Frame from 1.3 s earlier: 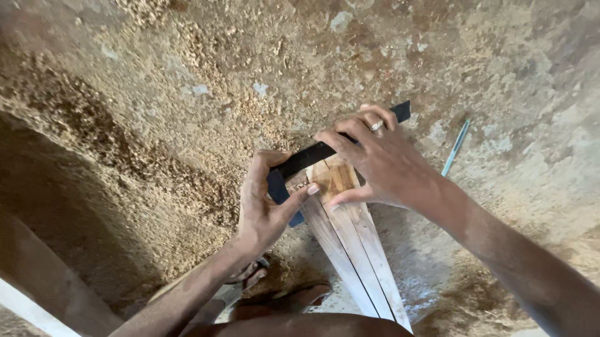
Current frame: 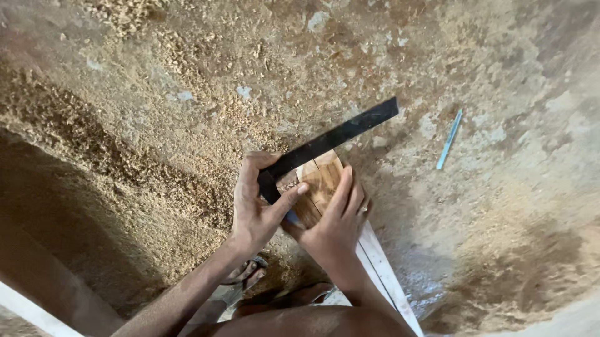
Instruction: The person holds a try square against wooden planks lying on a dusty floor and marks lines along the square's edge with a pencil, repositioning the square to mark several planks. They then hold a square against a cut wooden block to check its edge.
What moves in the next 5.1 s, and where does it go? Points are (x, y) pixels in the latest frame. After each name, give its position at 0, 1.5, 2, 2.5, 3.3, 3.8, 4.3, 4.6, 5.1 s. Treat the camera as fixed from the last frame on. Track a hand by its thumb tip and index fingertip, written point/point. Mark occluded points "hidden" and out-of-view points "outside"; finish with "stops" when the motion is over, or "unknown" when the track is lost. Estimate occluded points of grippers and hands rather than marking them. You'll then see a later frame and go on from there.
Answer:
black try square: (311, 150) (297, 137) (262, 120) (250, 119) (245, 105) stops
bundle of three wooden planks: (361, 248) (342, 238) (345, 242) (347, 242) (340, 256) (355, 286) (340, 289) (337, 285) (345, 278)
left hand: (301, 188)/(277, 161) (263, 146)/(266, 153) (223, 140)/(230, 146) (217, 135)/(220, 140) (274, 196)/(282, 150) unknown
right hand: (278, 214)/(352, 166) (289, 213)/(343, 171) (290, 212)/(341, 170) (301, 223)/(351, 185) (309, 232)/(323, 203) (354, 327)/(405, 302) (338, 313)/(373, 298) (331, 324)/(362, 306) (333, 322)/(376, 303)

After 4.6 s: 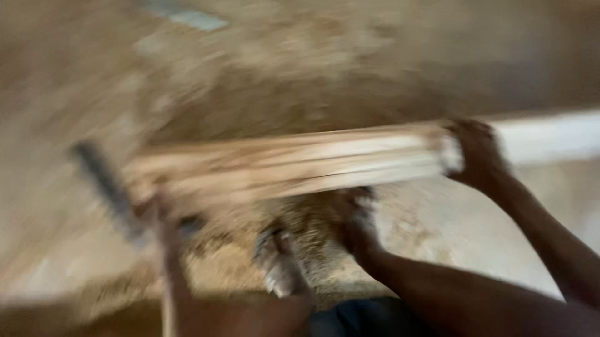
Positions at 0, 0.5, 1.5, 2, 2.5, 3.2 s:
black try square: (108, 190) (108, 190) (108, 190) (108, 190) (108, 190) (153, 157)
bundle of three wooden planks: (366, 159) (350, 153) (301, 160) (299, 163) (306, 150) (299, 144)
left hand: (151, 193)/(127, 175) (163, 174)/(142, 148) (157, 170)/(149, 138) (159, 169)/(149, 136) (110, 208)/(68, 217) (157, 200)/(154, 189)
right hand: (444, 170)/(446, 126) (445, 167)/(454, 107) (303, 181)/(283, 128) (307, 179)/(284, 124) (296, 174)/(278, 121) (296, 169)/(281, 111)

